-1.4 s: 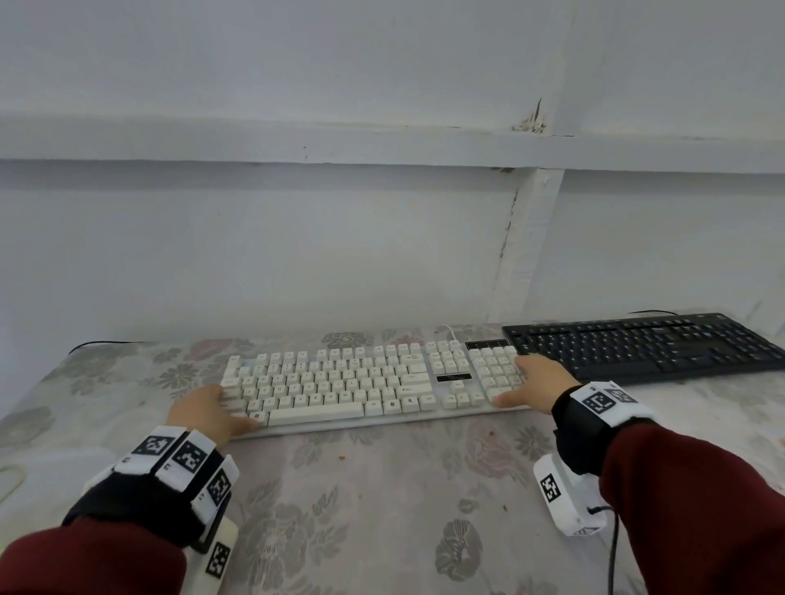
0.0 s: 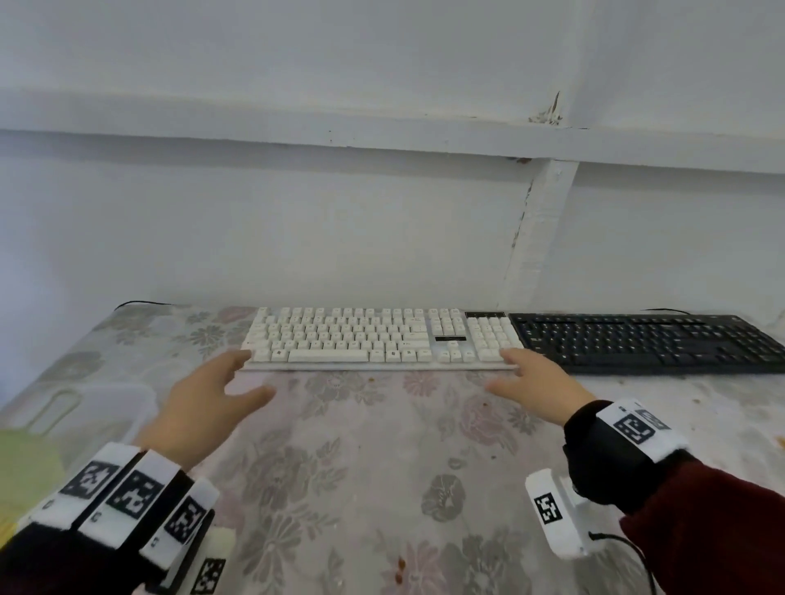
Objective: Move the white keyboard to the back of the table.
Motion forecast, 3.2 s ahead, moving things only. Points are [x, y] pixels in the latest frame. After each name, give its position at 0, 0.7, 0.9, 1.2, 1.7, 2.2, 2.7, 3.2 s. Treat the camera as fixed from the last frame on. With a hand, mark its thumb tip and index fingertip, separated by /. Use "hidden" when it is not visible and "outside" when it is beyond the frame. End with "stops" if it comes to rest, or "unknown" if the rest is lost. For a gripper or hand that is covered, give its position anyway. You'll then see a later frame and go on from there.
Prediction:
clear plastic tub with green and yellow brush: [64, 444] [64, 444] [64, 444] [53, 482] [96, 444] [162, 369] [192, 335] [190, 336]
left hand: [271, 389]/[251, 349] outside outside outside outside [27, 422]/[89, 337] [124, 364]/[128, 316] [125, 362]/[129, 315]
right hand: [480, 382]/[497, 346] [75, 516]/[149, 417] outside/[81, 442] outside/[96, 432] [23, 508]/[109, 421] [126, 407]/[167, 366] [163, 358]/[198, 341] [169, 358]/[198, 343]

